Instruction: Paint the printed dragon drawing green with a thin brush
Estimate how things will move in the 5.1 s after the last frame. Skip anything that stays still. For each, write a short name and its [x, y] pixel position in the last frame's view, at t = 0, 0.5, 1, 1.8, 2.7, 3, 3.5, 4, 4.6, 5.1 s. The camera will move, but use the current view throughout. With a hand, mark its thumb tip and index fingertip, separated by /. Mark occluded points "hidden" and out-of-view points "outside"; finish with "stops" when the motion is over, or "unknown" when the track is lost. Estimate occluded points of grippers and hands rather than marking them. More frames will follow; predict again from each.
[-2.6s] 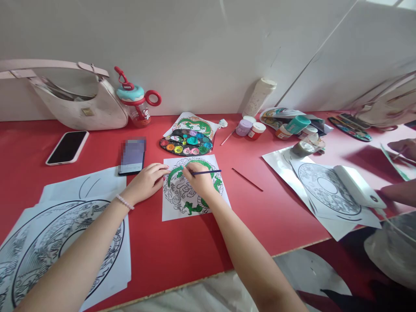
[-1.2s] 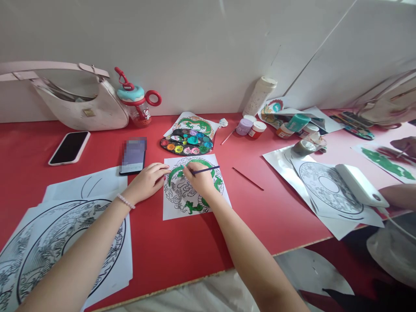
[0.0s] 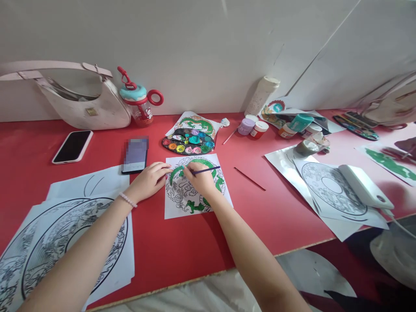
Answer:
left hand: [168, 176]/[174, 171] [167, 176]/[174, 171] [167, 176]/[174, 171] [168, 176]/[174, 172] [168, 176]/[173, 171] [167, 176]/[174, 172] [167, 176]/[173, 171] [167, 176]/[173, 171] [150, 169]/[118, 152] [142, 167]/[117, 145]

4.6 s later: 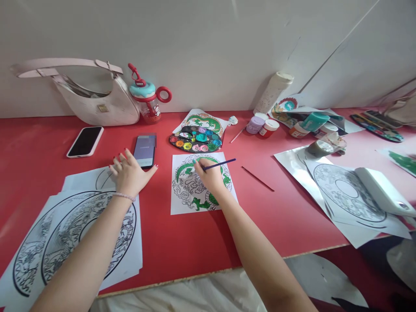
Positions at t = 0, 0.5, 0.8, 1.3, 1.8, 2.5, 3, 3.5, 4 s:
left hand: [158, 166]/[128, 148] [150, 164]/[127, 141] [149, 163]/[127, 138] [149, 162]/[129, 139] [151, 163]/[131, 141] [175, 176]/[175, 159] [174, 176]/[175, 160] [174, 176]/[177, 165] [174, 176]/[178, 165]

